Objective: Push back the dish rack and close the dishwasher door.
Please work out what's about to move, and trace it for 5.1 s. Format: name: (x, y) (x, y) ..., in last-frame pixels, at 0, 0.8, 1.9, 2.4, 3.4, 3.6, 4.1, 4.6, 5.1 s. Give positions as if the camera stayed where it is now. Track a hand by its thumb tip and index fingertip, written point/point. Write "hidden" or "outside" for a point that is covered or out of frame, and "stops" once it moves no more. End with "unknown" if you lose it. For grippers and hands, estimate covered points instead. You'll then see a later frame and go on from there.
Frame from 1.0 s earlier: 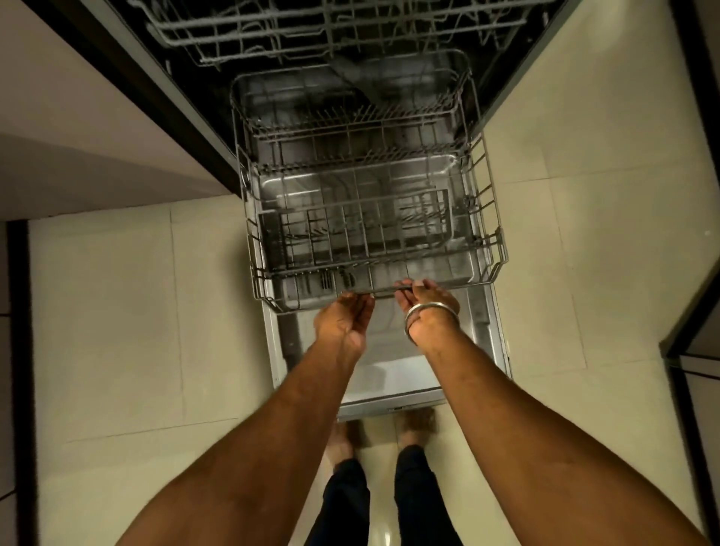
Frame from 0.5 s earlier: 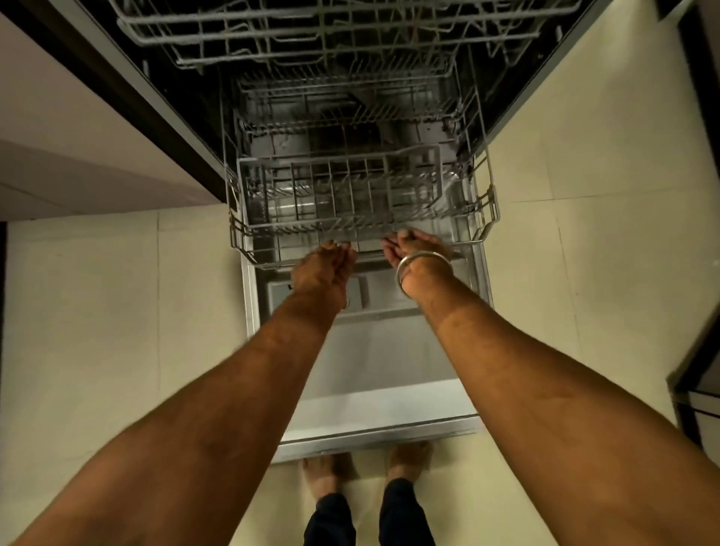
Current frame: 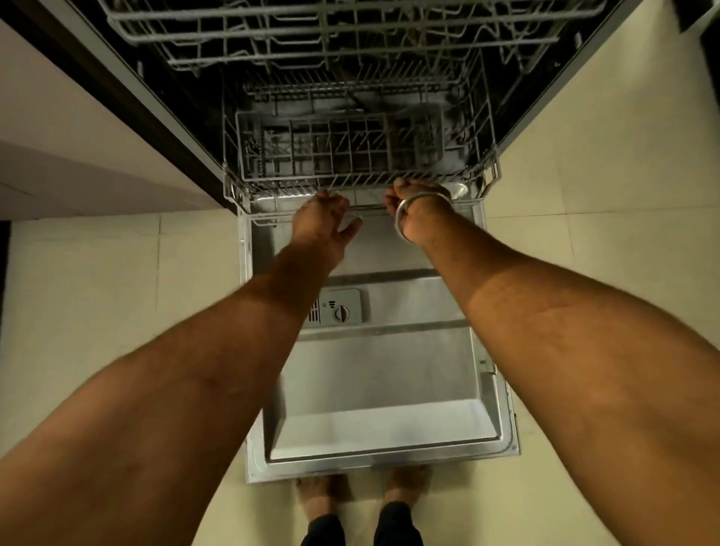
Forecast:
lower wire dish rack with cutlery basket: (358, 137) (357, 114) (357, 137) (357, 137) (357, 137) (357, 137) (357, 137) (357, 137) hidden
stainless steel dishwasher door: (371, 326) (371, 326) (371, 326) (371, 326) (375, 336) (378, 350) (384, 343) (389, 278) (385, 82)
left hand: (338, 204)/(334, 193) (344, 174)/(352, 158) (352, 460)/(349, 433) (337, 482)/(350, 488) (285, 517)/(333, 486) outside/(332, 508) outside/(303, 529) (99, 530)/(252, 450) (91, 105)/(175, 110)
right hand: (392, 186)/(395, 182) (399, 176)/(400, 145) (426, 467)/(426, 425) (449, 473)/(423, 468) (487, 501)/(430, 475) (513, 532)/(440, 493) outside/(484, 507) (692, 482)/(547, 430) outside/(631, 75)

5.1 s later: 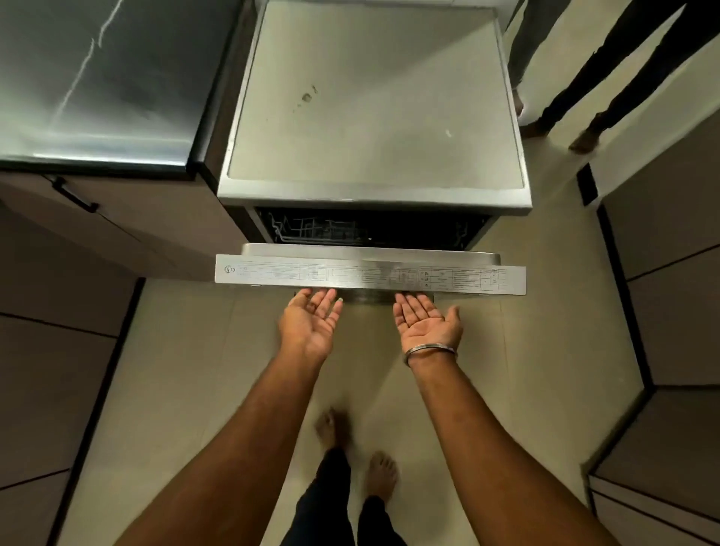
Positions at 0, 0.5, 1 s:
stainless steel dishwasher door: (369, 272) (370, 241) (371, 237)
left hand: (309, 299)/(316, 293) (314, 242)/(319, 242) (319, 221)/(325, 215)
right hand: (452, 304)/(413, 298) (447, 241)/(412, 238) (424, 228)/(417, 225)

